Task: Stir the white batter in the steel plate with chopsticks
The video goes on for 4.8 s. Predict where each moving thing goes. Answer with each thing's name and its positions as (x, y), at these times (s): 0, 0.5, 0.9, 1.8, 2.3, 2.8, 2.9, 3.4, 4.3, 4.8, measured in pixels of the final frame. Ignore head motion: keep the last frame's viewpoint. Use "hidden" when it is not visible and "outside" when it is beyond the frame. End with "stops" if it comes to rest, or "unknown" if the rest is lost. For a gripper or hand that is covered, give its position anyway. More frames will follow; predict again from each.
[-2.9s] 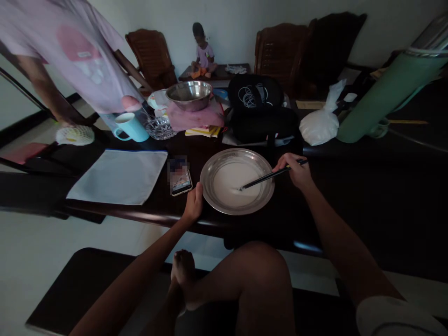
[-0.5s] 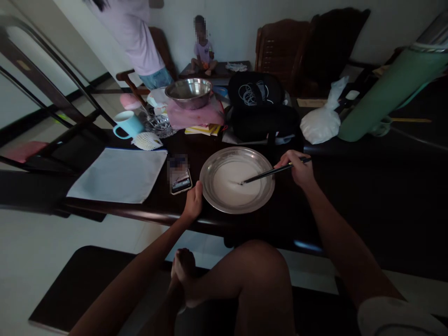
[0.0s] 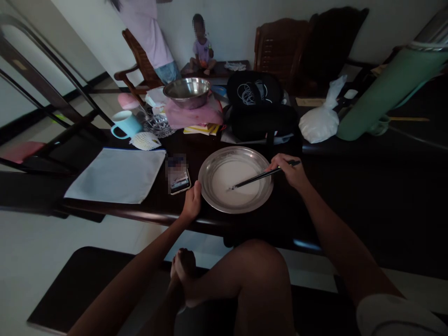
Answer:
pair of black chopsticks: (265, 175) (267, 170) (271, 170) (265, 175) (271, 167) (273, 172) (264, 174) (271, 168) (273, 173) (264, 172)

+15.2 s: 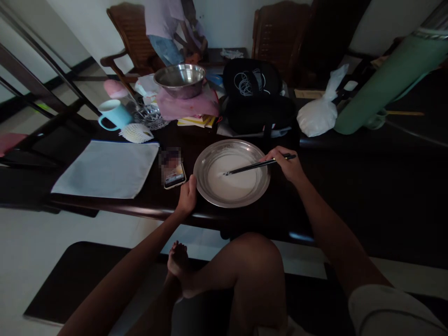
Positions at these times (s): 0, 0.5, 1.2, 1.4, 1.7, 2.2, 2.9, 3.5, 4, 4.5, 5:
pair of black chopsticks: (260, 164) (268, 163) (269, 163) (262, 166) (266, 166) (261, 165) (262, 167) (270, 164) (260, 167) (264, 162) (268, 165)

